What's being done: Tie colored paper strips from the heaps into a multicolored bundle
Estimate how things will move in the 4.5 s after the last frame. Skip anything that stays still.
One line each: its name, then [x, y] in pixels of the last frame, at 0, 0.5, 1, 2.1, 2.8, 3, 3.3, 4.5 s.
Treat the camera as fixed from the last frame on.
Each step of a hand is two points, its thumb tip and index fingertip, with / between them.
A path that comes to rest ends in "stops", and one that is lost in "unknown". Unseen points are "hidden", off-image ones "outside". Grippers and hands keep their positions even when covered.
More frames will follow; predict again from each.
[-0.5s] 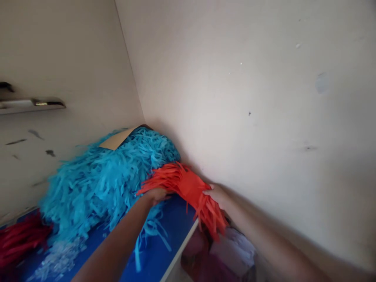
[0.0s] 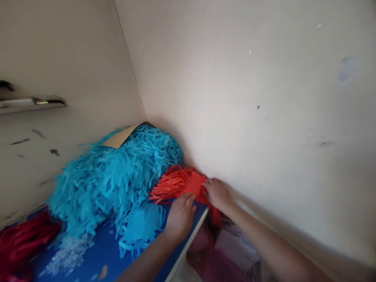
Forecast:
stack of orange fringed paper: [191, 186] [191, 198] [187, 186] [191, 187] [190, 190] [196, 195] stops
orange fringed paper sheet: hidden hidden hidden hidden [188, 164] [114, 221] outside outside
left hand: [193, 205]/[194, 196] [180, 200]/[184, 195] [179, 194]/[182, 195] [190, 199]/[193, 200] [178, 208]/[182, 210] [107, 262]/[140, 230] outside outside
right hand: [205, 190]/[202, 185] [211, 198]/[210, 198] [195, 194]/[194, 196] [192, 185]/[195, 186] [183, 154]/[185, 155] [115, 231]/[114, 235] unknown

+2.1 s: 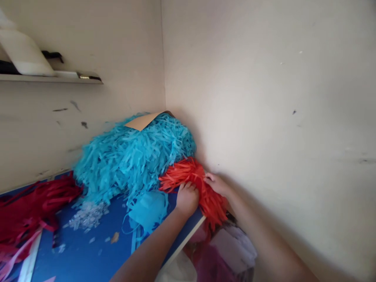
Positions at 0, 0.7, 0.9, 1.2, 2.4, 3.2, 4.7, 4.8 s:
stack of orange fringed paper: [197, 182] [198, 184] [203, 190] stops
orange fringed paper sheet: hidden [216, 154] [147, 191] outside outside outside outside outside
left hand: [198, 192]/[200, 193] [191, 196]/[193, 199] [136, 224]/[161, 206] outside outside outside outside outside
right hand: [202, 179]/[205, 181] [213, 144]/[213, 145] [147, 199]/[146, 203] unknown

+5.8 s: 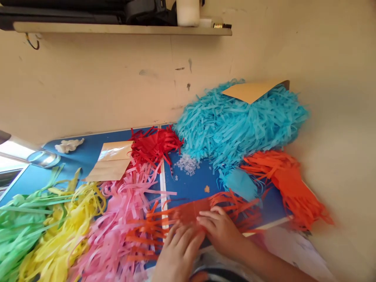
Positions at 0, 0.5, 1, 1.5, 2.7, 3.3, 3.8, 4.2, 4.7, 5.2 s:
orange fringed paper sheet: [189, 215] [193, 213] [193, 212] [196, 210] [193, 207] [193, 205] [192, 206] [192, 205] stops
left hand: [201, 270]/[201, 245] [182, 210]/[182, 213] [183, 205]/[178, 211] [186, 215]/[191, 213] [181, 206]/[178, 214] [182, 209]/[189, 209] [187, 207]/[189, 209] [181, 209]/[185, 212] [180, 205]/[177, 210] [184, 208]/[189, 207]
right hand: [206, 228]/[196, 224] [205, 202]/[208, 208] [205, 201]/[209, 208] [209, 214]/[203, 210] [205, 203]/[211, 207] [206, 204]/[203, 203] [200, 203]/[202, 206] [204, 199]/[206, 202] [204, 196]/[209, 200] [197, 203]/[199, 206]

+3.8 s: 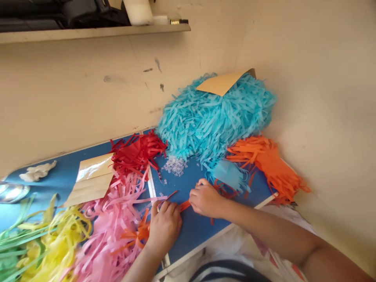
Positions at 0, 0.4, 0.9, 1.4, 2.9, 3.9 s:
orange fringed paper sheet: [184, 206] [184, 205] [184, 205] [182, 203] [185, 201] [188, 237]
left hand: [179, 209]/[182, 210] [173, 212]/[178, 214] [172, 208]/[170, 214] [176, 210]/[181, 208] [172, 209]/[180, 203] [171, 227]/[180, 223]
right hand: [191, 201]/[195, 203] [195, 196]/[198, 199] [196, 194]/[200, 197] [188, 202]/[191, 204] [195, 193]/[196, 194] [176, 231]/[181, 229]

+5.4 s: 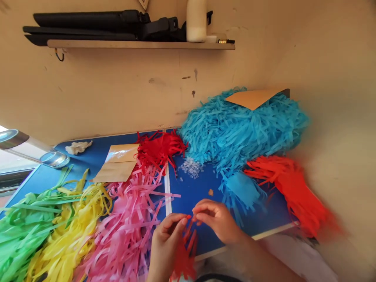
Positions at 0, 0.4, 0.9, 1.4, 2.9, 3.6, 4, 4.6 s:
orange fringed paper sheet: [187, 239] [195, 236] [193, 235] [195, 233] [196, 281] [206, 269] [211, 261] [207, 271]
thin white ribbon: hidden hidden hidden hidden hidden [234, 218] [240, 211] [211, 217]
left hand: [187, 218]/[188, 219] [196, 221]/[199, 222] [197, 225]/[197, 226] [201, 227]/[201, 227] [202, 232]/[199, 247] [215, 239]/[210, 244] [212, 239]/[206, 238] [199, 239]/[194, 234]
right hand: [195, 216]/[192, 213] [201, 217]/[203, 216] [202, 220]/[202, 217] [205, 224]/[204, 227] [235, 265]/[235, 270] [260, 197]/[260, 189] [281, 203]/[274, 207] [217, 232]/[212, 238]

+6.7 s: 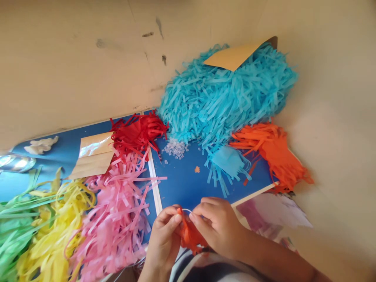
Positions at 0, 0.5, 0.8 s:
right hand: [194, 212]/[198, 227] [193, 216]/[197, 231] [191, 220]/[190, 215]

